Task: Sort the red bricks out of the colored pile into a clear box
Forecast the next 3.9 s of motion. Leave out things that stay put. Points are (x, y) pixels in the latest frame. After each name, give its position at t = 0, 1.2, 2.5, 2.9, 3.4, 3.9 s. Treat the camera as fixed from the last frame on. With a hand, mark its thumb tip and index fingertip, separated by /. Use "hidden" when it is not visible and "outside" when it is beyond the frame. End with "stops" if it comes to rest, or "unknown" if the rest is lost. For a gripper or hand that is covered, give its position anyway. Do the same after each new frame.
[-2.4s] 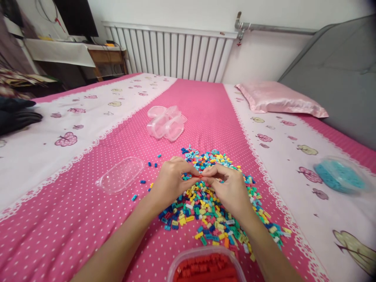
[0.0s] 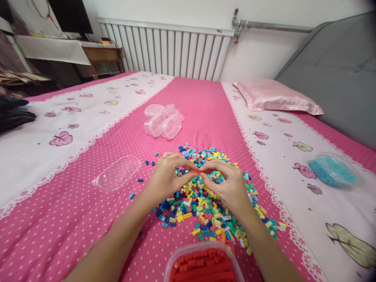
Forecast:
short stack of red bricks: (196, 172) (195, 172) (182, 164) (177, 166) (182, 169) (185, 169)
small red brick: hidden hidden hidden hidden (219, 191) (262, 272)
left hand: (199, 173)/(199, 171) (196, 173)/(197, 173) (182, 168)/(186, 168) (177, 171)/(182, 171) (184, 174)/(188, 175) (189, 173)/(190, 173)
right hand: (203, 174)/(199, 173) (201, 173)/(199, 172) (201, 157)/(199, 157) (199, 156)/(197, 156) (218, 197)/(220, 194) (261, 278)/(258, 270)

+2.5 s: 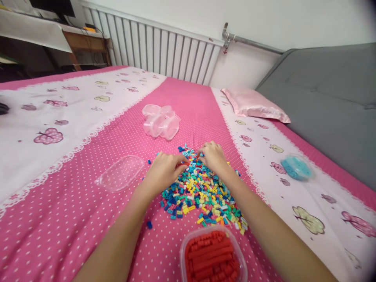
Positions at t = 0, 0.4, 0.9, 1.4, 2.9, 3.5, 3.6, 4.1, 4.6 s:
small red brick: hidden hidden (223, 184) (258, 242) (231, 238) hidden hidden hidden hidden
left hand: (187, 166)/(189, 167) (182, 169)/(186, 169) (189, 172)/(192, 172) (193, 171)/(193, 171) (191, 170)/(194, 168) (190, 173)/(192, 174) (189, 173)/(191, 174) stops
right hand: (199, 157)/(198, 157) (197, 156)/(196, 156) (224, 189)/(223, 186) (258, 245)/(255, 241) (240, 234)/(230, 240) (226, 173)/(221, 174) (218, 158)/(212, 156) (204, 156)/(200, 155) (195, 162)/(194, 161)

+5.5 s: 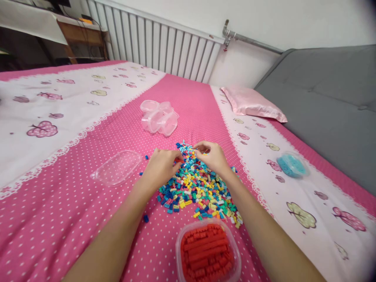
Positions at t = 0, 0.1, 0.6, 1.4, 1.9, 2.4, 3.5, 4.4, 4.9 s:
small red brick: (194, 150) (199, 156) (213, 240) (188, 242) (186, 242) (187, 241) (185, 242) hidden hidden
right hand: (196, 152)/(193, 150) (200, 156)/(197, 157) (219, 236)/(214, 244) (193, 236)/(187, 245) (193, 238)/(187, 243) (192, 236)/(188, 243) (193, 236)/(186, 243) (206, 186)/(201, 187) (191, 185)/(186, 185)

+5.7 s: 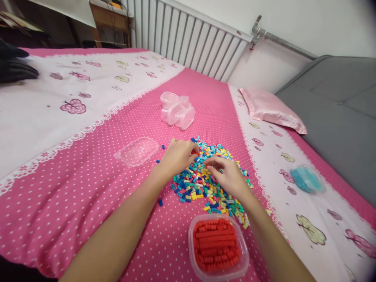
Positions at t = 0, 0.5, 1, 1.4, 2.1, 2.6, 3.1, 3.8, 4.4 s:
small red brick: (206, 165) (231, 216) (221, 221) (223, 248) (215, 261) (216, 263) (217, 260) hidden hidden
left hand: (195, 154)/(198, 155) (198, 154)/(199, 154) (197, 154)/(199, 153) (198, 154)/(200, 153) (197, 154)/(201, 154) (197, 154)/(200, 153) (197, 154)/(200, 153) (189, 149)/(191, 148) (190, 149)/(192, 148)
right hand: (208, 166)/(203, 166) (236, 216)/(230, 215) (227, 221)/(220, 222) (230, 243)/(226, 256) (221, 252)/(217, 265) (219, 253)/(215, 268) (222, 249)/(217, 263) (204, 172)/(201, 170) (198, 170)/(198, 171)

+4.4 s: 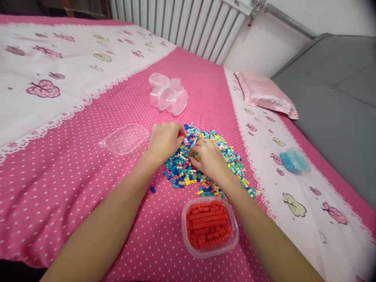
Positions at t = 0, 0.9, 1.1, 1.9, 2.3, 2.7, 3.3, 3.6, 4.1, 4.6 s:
small red brick: hidden (189, 161) (203, 171) (209, 238) (210, 242) (212, 241) (210, 245) (210, 244) hidden hidden
right hand: (190, 157)/(190, 158) (193, 160)/(190, 160) (205, 171)/(205, 171) (214, 232)/(208, 242) (215, 232)/(210, 245) (216, 233)/(212, 245) (218, 238)/(208, 248) (220, 238)/(205, 245) (225, 228)/(210, 235) (222, 232)/(216, 244)

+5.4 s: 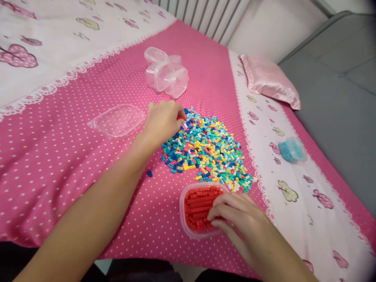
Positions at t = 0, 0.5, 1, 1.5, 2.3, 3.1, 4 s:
short stack of red bricks: (180, 117) (180, 117) (181, 117) (181, 117) (191, 124) (216, 136) (209, 141)
left hand: (181, 121)/(183, 120) (181, 120)/(183, 120) (181, 120)/(183, 120) (180, 120)/(183, 120) (194, 129)/(196, 128) (173, 148)/(176, 151) (176, 145)/(176, 149)
right hand: (217, 214)/(210, 224) (214, 214)/(206, 225) (215, 214)/(205, 220) (212, 216)/(204, 220) (227, 137)/(225, 134) (221, 136)/(212, 136) (214, 141)/(208, 142)

